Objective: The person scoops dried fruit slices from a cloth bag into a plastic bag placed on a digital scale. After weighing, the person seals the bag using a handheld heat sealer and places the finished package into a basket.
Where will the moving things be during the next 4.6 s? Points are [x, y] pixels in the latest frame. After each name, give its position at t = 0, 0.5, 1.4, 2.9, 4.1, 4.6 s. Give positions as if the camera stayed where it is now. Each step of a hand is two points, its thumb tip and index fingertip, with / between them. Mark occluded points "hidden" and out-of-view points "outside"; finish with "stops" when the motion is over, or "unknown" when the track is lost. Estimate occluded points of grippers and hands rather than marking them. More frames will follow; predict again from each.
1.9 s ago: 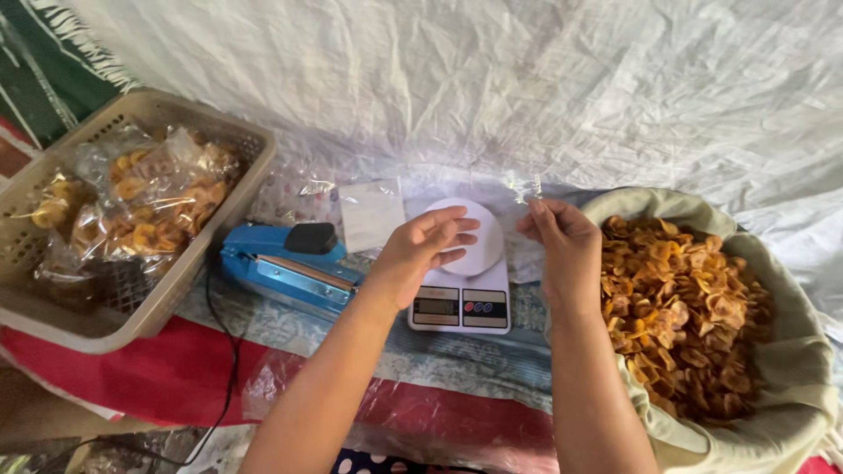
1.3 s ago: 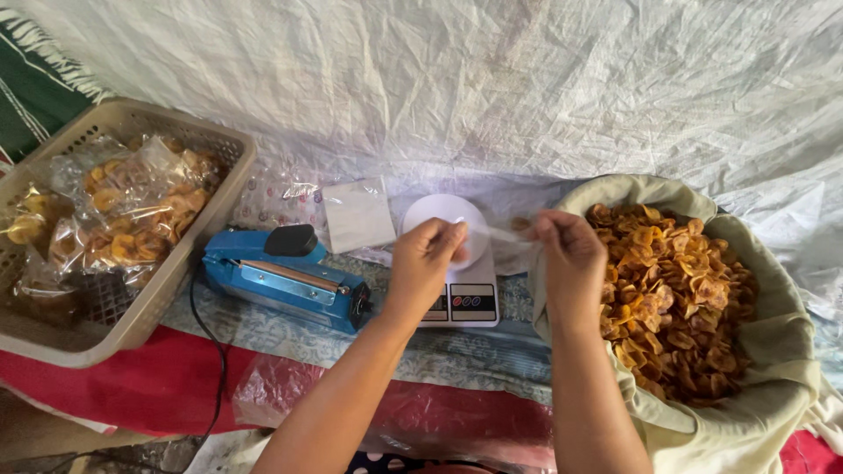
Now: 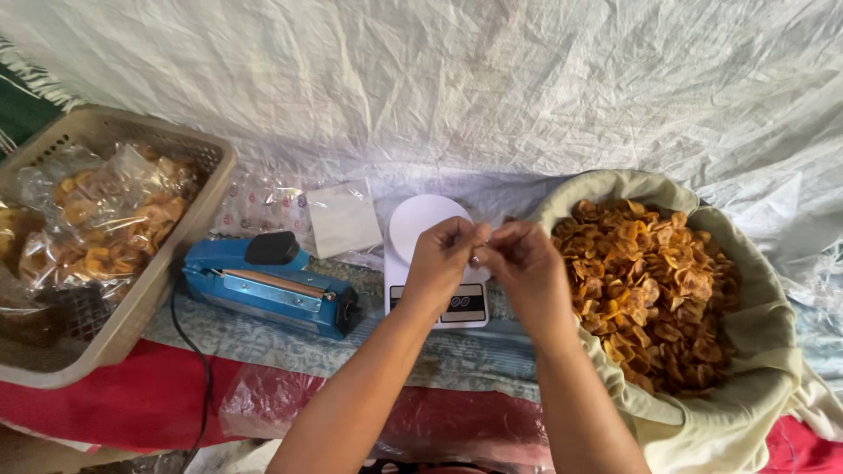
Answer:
small clear plastic bag: [482, 250] [567, 237] [560, 242] [582, 262] stops
dried fruit slice: hidden hidden hidden hidden [656, 251] [592, 249]
left hand: [487, 230]/[482, 247] [549, 231]/[545, 223] [545, 235]/[559, 215] [569, 261]/[569, 253] [577, 249]/[580, 231] [587, 261]/[586, 248]
right hand: [484, 252]/[494, 240] [602, 237]/[586, 227] [617, 243]/[613, 238] [664, 281]/[667, 262] [660, 258]/[660, 246] [599, 252]/[595, 235]

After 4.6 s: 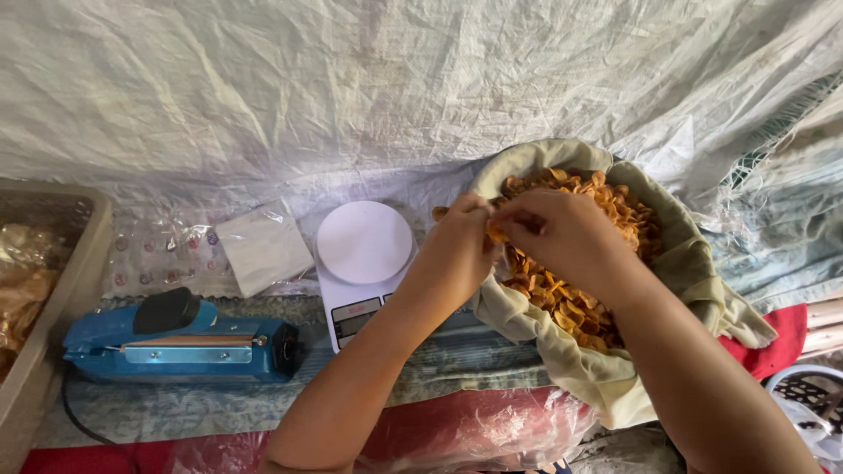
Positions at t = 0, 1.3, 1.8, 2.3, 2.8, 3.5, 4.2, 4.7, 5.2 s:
small clear plastic bag: [495, 248] [493, 244] [468, 233] [461, 225] [448, 217] [468, 220] [472, 221] [489, 238] [478, 224]
dried fruit slice: hidden hidden hidden hidden [569, 202] [525, 189] hidden hidden hidden
left hand: [495, 242]/[493, 230] [491, 240]/[490, 220] [459, 243]/[460, 221] [467, 245]/[458, 200] [442, 214]/[439, 181] [463, 226]/[462, 195] [466, 225]/[466, 194] [478, 244]/[475, 216] [470, 229]/[468, 198]
right hand: [502, 232]/[496, 215] [504, 224]/[494, 209] [557, 233]/[554, 224] [476, 220]/[470, 204] [554, 211]/[563, 196] [536, 196]/[532, 185] [580, 261]/[596, 244] [524, 224]/[519, 202] [607, 216]/[610, 204]

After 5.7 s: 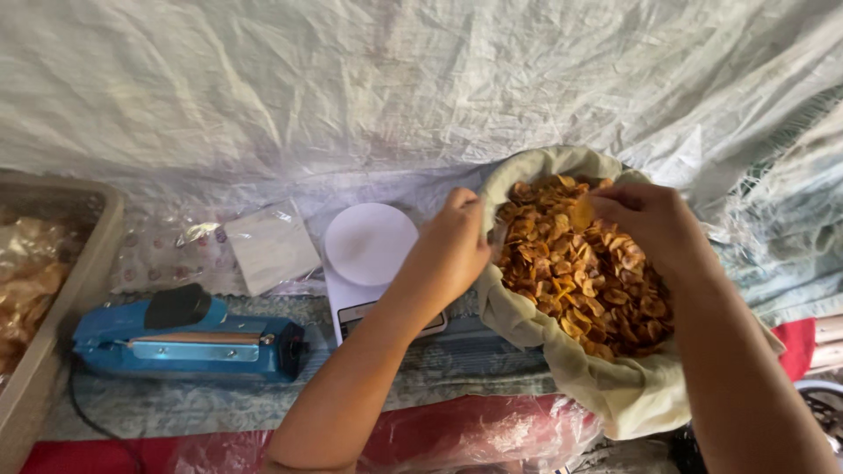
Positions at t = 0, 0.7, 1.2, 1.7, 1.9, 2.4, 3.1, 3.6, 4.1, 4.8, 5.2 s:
small clear plastic bag: [494, 234] [466, 218] [474, 218] [483, 227] [484, 228] [490, 230] [476, 224] [483, 230] [471, 224] [482, 236] [491, 230]
left hand: [482, 244]/[480, 216] [462, 225]/[458, 197] [471, 229]/[467, 200] [475, 234]/[473, 200] [473, 235]/[473, 202] [474, 237]/[473, 205] [467, 234]/[467, 202] [472, 243]/[468, 219] [462, 235]/[461, 209] [484, 234]/[481, 200] [496, 224]/[495, 206]
right hand: [593, 203]/[592, 196] [613, 298]/[656, 275] [604, 322]/[637, 264] [585, 236]/[590, 204] [600, 224]/[598, 207] [575, 239]/[580, 231] [564, 258]/[562, 238] [497, 210]/[500, 193] [522, 252]/[522, 243] [503, 223]/[499, 211] [508, 220]/[504, 191]

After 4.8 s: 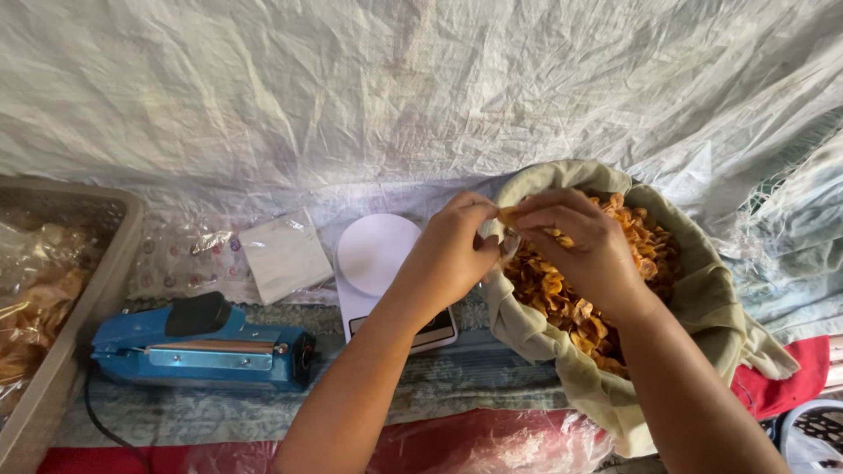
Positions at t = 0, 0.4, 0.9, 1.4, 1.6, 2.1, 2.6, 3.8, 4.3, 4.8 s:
small clear plastic bag: [501, 246] [509, 241] [525, 237] [518, 236] [515, 235] [455, 215] [437, 220] [466, 234] [464, 240] [462, 241]
dried fruit slice: [507, 216] [516, 214] [529, 210] [533, 213] [532, 211] [481, 190] hidden hidden hidden hidden
left hand: [502, 244]/[500, 211] [514, 235]/[514, 217] [523, 244]/[529, 218] [522, 228]/[524, 218] [516, 232]/[520, 214] [443, 210]/[452, 194] [420, 218]/[428, 196] [447, 222]/[455, 199] [453, 229]/[461, 205] [452, 236]/[460, 206]
right hand: [522, 234]/[518, 222] [526, 232]/[524, 203] [542, 224]/[541, 199] [560, 212]/[544, 194] [541, 211]/[533, 201] [488, 199]/[498, 189] [458, 197]/[448, 177] [590, 287]/[580, 270] [569, 287]/[555, 271] [546, 271]/[550, 263]

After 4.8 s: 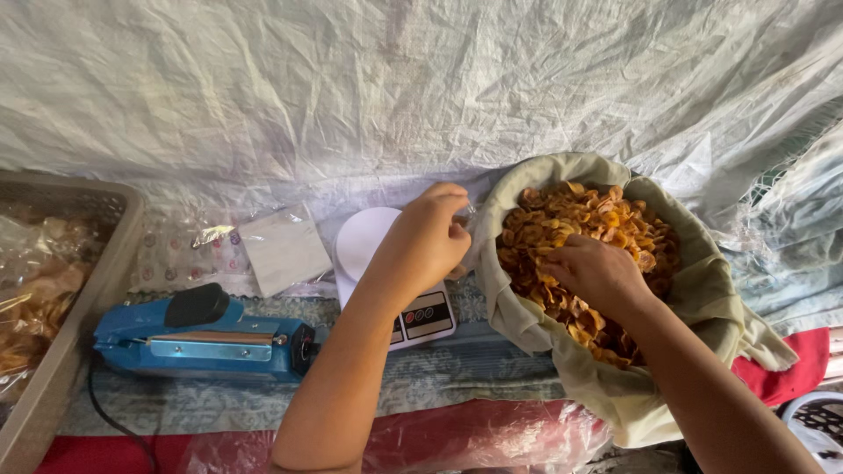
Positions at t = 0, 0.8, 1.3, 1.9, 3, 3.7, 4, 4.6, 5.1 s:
right hand: [548, 266]/[552, 258] [554, 233]/[550, 219] [531, 229]/[531, 219] [544, 254]/[541, 245] [557, 231]/[555, 213] [563, 277]/[567, 269] [558, 274]/[563, 267] [556, 206]/[552, 195] [621, 268]/[633, 258]

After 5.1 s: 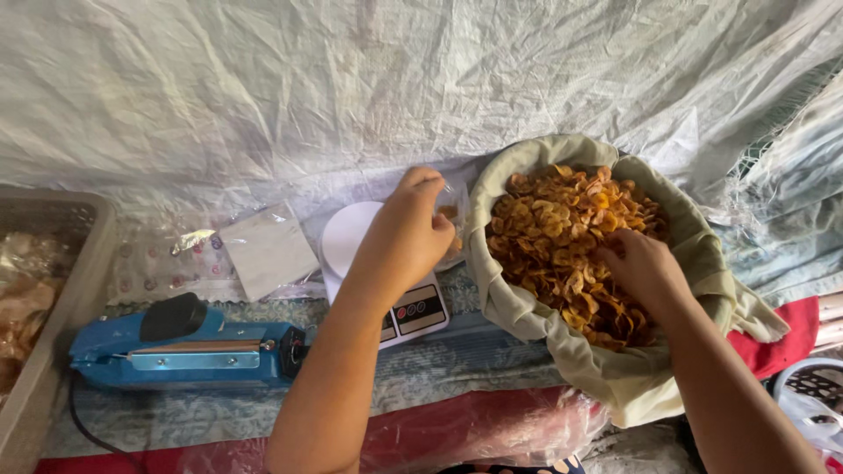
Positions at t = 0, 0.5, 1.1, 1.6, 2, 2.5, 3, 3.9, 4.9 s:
left hand: [437, 217]/[438, 183] [458, 236]/[454, 204] [445, 220]/[445, 189] [458, 236]/[448, 204] [436, 218]/[437, 182] [466, 239]/[460, 208] [451, 221]/[451, 185] [455, 222]/[456, 188] [462, 237]/[454, 201]
right hand: [601, 250]/[612, 239] [501, 209]/[498, 188] [574, 236]/[580, 222] [477, 207]/[476, 192] [587, 234]/[592, 221] [528, 205]/[526, 182] [591, 325]/[619, 276] [608, 215]/[603, 199] [507, 200]/[500, 180]

